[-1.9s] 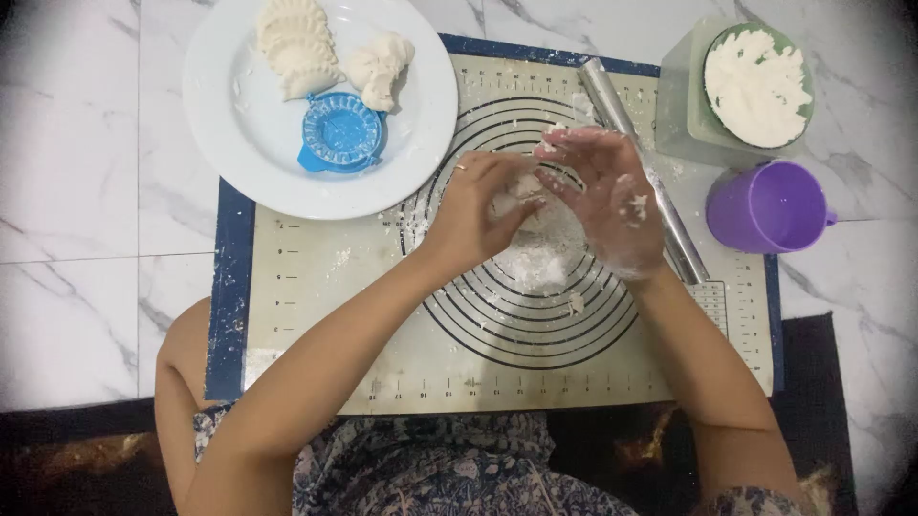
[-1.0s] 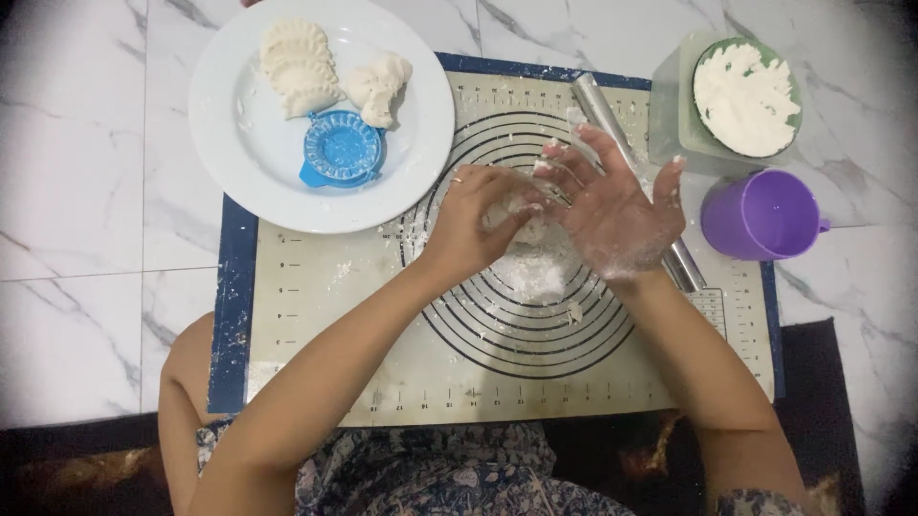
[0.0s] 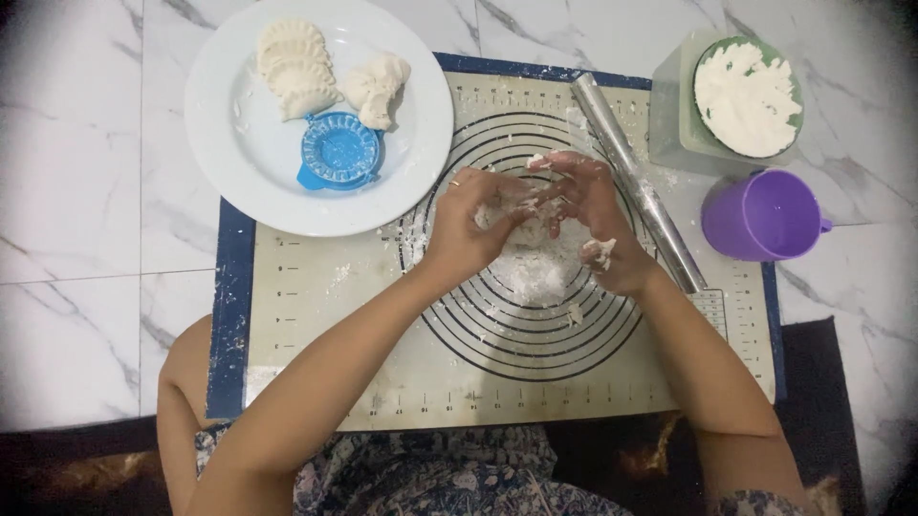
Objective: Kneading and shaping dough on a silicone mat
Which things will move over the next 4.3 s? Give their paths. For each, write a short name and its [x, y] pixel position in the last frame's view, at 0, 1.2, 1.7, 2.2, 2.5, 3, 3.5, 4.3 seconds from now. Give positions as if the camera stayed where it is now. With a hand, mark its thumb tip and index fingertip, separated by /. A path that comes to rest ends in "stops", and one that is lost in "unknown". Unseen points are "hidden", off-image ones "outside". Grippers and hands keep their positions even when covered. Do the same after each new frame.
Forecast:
lump of white dough: [522, 221] [522, 221] [522, 221] [522, 221] [522, 221] [522, 221] [516, 212] [502, 209]
left hand: [531, 210]/[523, 193] [520, 189]/[514, 204] [555, 243]/[550, 210] [540, 219]/[537, 210] [547, 228]/[544, 214] [530, 204]/[540, 197] [499, 178]/[496, 182] [498, 168]/[492, 184]
right hand: [598, 254]/[554, 157] [546, 237]/[547, 174] [546, 211]/[566, 143] [541, 207]/[562, 144] [539, 206]/[567, 153] [537, 203]/[558, 157] [540, 215]/[504, 162] [503, 162]/[506, 195]

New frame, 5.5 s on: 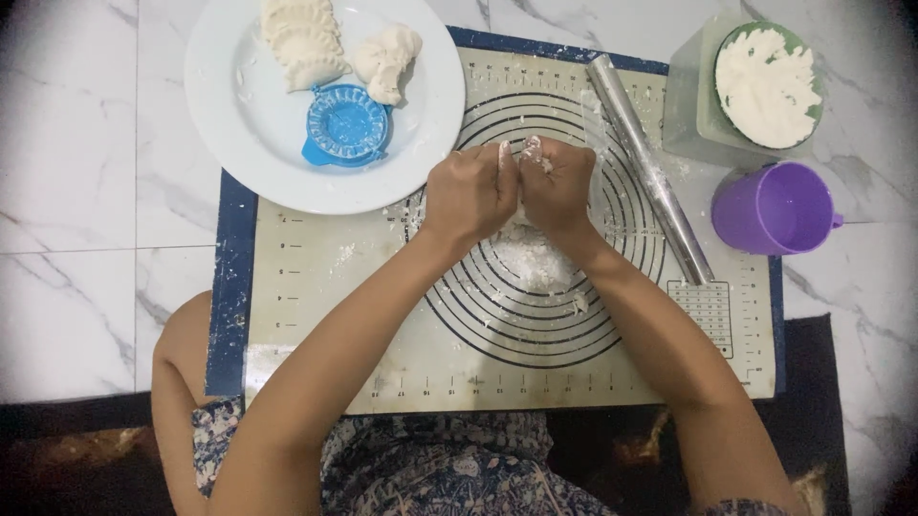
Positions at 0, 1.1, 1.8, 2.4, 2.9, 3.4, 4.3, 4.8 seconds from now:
lump of white dough: [516, 192] [516, 201] [505, 216] [497, 209] [508, 222] [516, 204] [496, 193] [501, 209]
left hand: [508, 148]/[500, 177] [478, 146]/[481, 126] [466, 192]/[489, 122] [475, 202]/[492, 130] [489, 183]/[492, 127] [508, 185]/[505, 125] unknown
right hand: [532, 143]/[537, 184] [535, 186]/[539, 191] [488, 211]/[487, 199] [493, 203]/[501, 209] [488, 186]/[514, 211] [518, 162]/[521, 171] [506, 168]/[511, 167] unknown

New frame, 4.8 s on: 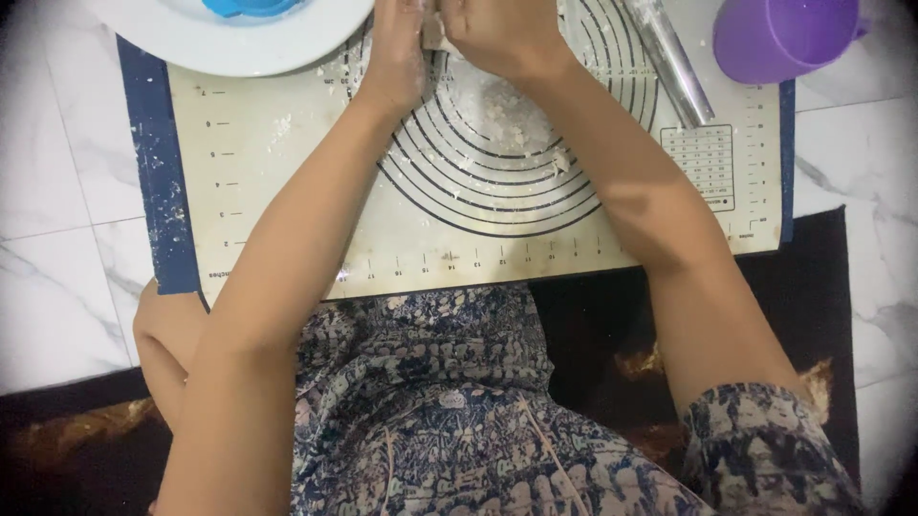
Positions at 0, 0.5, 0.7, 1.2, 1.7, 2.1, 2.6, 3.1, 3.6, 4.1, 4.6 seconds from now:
lump of white dough: [442, 26] [447, 14] [476, 8] [479, 17] [483, 23] [487, 16] [485, 7] [494, 3] [490, 4] [492, 16] [486, 10]
left hand: outside/[433, 9] outside outside [477, 67]/outside [476, 65]/outside [481, 56]/outside [471, 48]/outside [472, 48]/outside [475, 48]/outside [492, 61]/outside [488, 32]/outside

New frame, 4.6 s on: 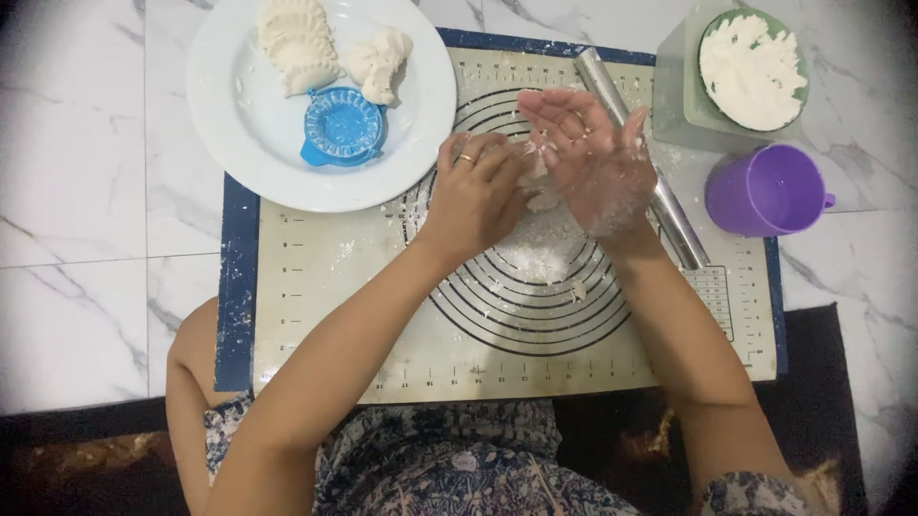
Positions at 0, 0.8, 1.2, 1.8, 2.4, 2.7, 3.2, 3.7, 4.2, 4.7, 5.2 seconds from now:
lump of white dough: [528, 178] [525, 175] [518, 174] [527, 176] [525, 174] [521, 176] [525, 179] [527, 179] [517, 174] [511, 168] [523, 168]
left hand: [527, 192]/[530, 157] [505, 150]/[503, 153] [508, 147]/[517, 149] [514, 156]/[519, 146] [524, 169]/[520, 146] [529, 183]/[520, 151] [524, 181]/[517, 156] [522, 171]/[508, 165] [503, 192]/[501, 163] [504, 167]/[496, 151] [511, 179]/[509, 143]
right hand: [643, 110]/[551, 91] [503, 172]/[516, 144] [522, 155]/[527, 138] [558, 136]/[552, 129] [540, 148]/[529, 144] [534, 159]/[534, 140] [536, 161]/[531, 153] [523, 187]/[532, 160] [513, 181]/[525, 166] [511, 164]/[521, 164] [571, 138]/[543, 121]

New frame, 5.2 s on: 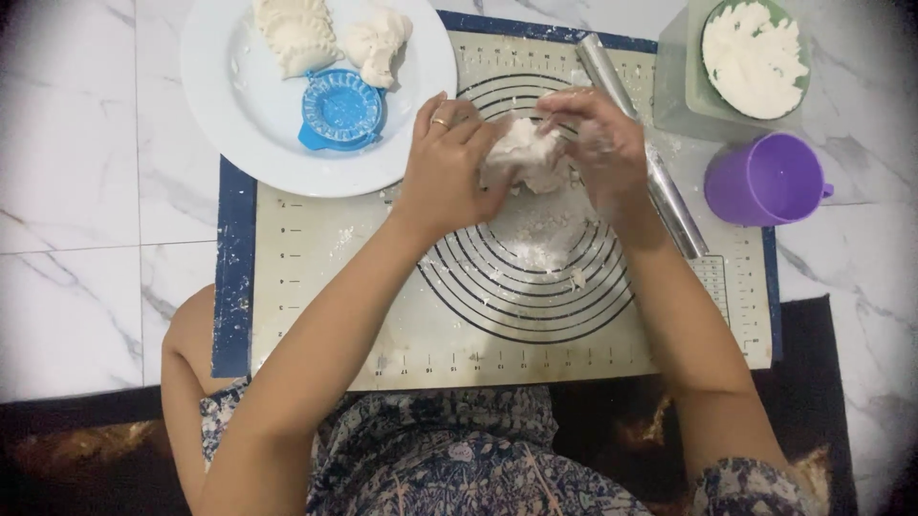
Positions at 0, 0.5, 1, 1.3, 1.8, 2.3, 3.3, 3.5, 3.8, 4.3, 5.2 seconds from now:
left hand: [513, 166]/[511, 128] [529, 181]/[531, 168] [520, 161]/[524, 149] [514, 139]/[519, 130] [502, 132]/[506, 120] [538, 175]/[529, 166] [539, 156]/[541, 153] [534, 172]/[542, 158] [522, 166]/[528, 161] [524, 157]/[527, 139] [509, 145]/[511, 132]
right hand: [574, 124]/[546, 105] [644, 146]/[552, 97] [678, 110]/[571, 60] [686, 102]/[577, 47] [677, 102]/[559, 62] [618, 125]/[488, 112] [542, 130]/[561, 88] [536, 140]/[555, 94] [519, 157]/[550, 96] [526, 154]/[549, 96] [516, 151]/[539, 107]

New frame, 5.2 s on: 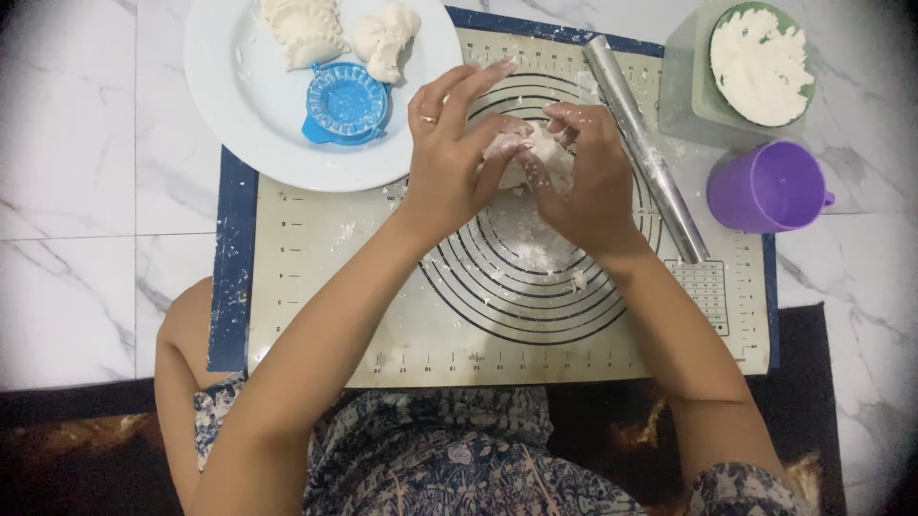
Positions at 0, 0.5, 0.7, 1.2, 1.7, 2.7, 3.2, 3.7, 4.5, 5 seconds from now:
lump of white dough: [528, 155] [527, 156] [519, 156] [519, 155] [519, 154] [520, 149] [538, 112] [559, 118] [591, 114] [598, 111]
left hand: [518, 145]/[521, 132] [515, 173]/[512, 137] [508, 167]/[507, 139] [500, 158]/[504, 136] [498, 154]/[497, 136] [498, 144]/[493, 132] [491, 132]/[487, 85] [504, 130]/[501, 91] [524, 177]/[524, 163] [528, 168]/[532, 148]
right hand: [525, 151]/[550, 107] [517, 179]/[535, 105] [518, 200]/[521, 115] [514, 189]/[514, 126] [510, 182]/[512, 127] [517, 173]/[510, 125] [541, 140]/[564, 102] [579, 120]/[549, 97] [608, 108]/[566, 89] [623, 102]/[576, 87]

